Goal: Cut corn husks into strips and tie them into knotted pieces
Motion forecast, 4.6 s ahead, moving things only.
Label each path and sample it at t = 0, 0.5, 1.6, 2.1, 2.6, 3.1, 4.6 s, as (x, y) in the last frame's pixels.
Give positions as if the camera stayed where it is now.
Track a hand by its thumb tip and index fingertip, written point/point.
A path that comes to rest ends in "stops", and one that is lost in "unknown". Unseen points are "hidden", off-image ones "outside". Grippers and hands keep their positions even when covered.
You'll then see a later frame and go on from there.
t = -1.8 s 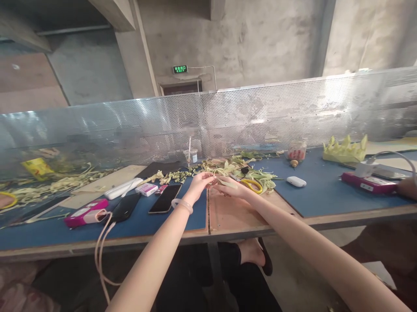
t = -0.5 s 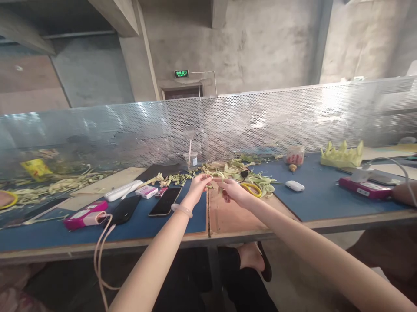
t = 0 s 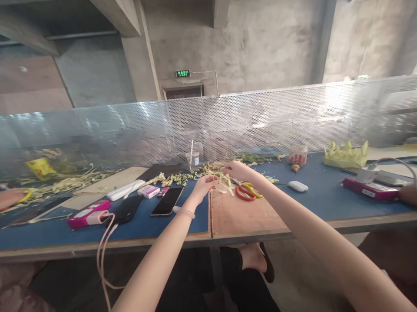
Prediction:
right hand: (222, 172)/(226, 176) (221, 177)/(224, 178) (227, 181)/(233, 180) (225, 181)/(226, 179) (224, 178)/(228, 183) (226, 184)/(228, 187) (223, 181)/(222, 185)

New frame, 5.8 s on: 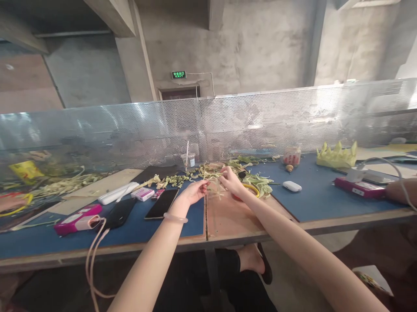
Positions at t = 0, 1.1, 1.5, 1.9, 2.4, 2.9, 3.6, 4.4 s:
knotted corn husk strip: (214, 182) (212, 179) (212, 180) (212, 182) (212, 182) (212, 183) (211, 182) (206, 179)
left hand: (209, 182)/(208, 182) (211, 184)/(210, 187) (210, 184)/(210, 186) (209, 184)/(209, 186) (210, 183)/(209, 185) (211, 184)/(211, 184) (210, 178)/(212, 182) (203, 175)/(205, 179)
right hand: (221, 177)/(219, 172) (218, 174)/(214, 170) (217, 175)/(219, 183) (215, 179)/(220, 184) (215, 179)/(219, 185) (216, 180)/(220, 186) (214, 180)/(221, 186) (218, 185)/(211, 172)

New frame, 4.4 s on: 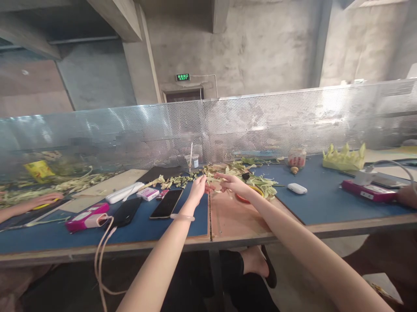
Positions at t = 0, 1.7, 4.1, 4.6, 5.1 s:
knotted corn husk strip: (210, 180) (198, 180) (115, 188) stops
long pale corn husk strip: hidden hidden (215, 192) (219, 190) (227, 187)
left hand: (207, 176)/(209, 180) (201, 180)/(198, 179) unknown
right hand: (222, 186)/(215, 173) (234, 176)/(228, 166) (231, 182)/(227, 183) (230, 181)/(229, 181) (233, 186)/(225, 180)

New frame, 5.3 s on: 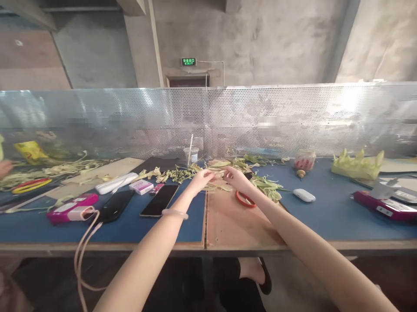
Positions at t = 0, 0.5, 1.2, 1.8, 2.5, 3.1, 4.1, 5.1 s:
long pale corn husk strip: (218, 177) (217, 179) (213, 185) stops
left hand: (216, 174)/(217, 176) (217, 184)/(217, 175) (218, 186)/(217, 176) (221, 184)/(218, 176) (220, 183)/(213, 170) (219, 182)/(222, 172) (220, 183)/(221, 173) (216, 186)/(222, 174)
right hand: (226, 179)/(220, 169) (223, 177)/(219, 169) (223, 182)/(216, 176) (225, 182)/(219, 178) (222, 183)/(214, 173) (222, 181)/(221, 167) (223, 181)/(223, 166) (229, 181)/(223, 170)

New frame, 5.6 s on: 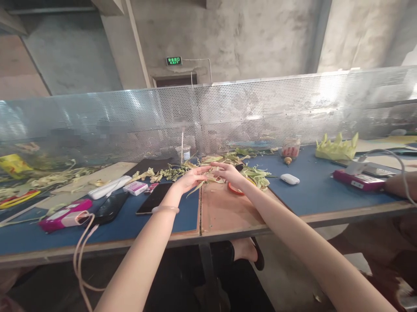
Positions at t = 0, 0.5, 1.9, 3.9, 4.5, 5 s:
left hand: (207, 179)/(212, 168) (208, 179)/(212, 168) (212, 175)/(213, 168) (104, 205)/(112, 198) (108, 209)/(110, 207) (106, 210)/(108, 210)
right hand: (213, 173)/(211, 164) (215, 174)/(211, 163) (217, 170)/(216, 170) (220, 173)/(219, 171) stops

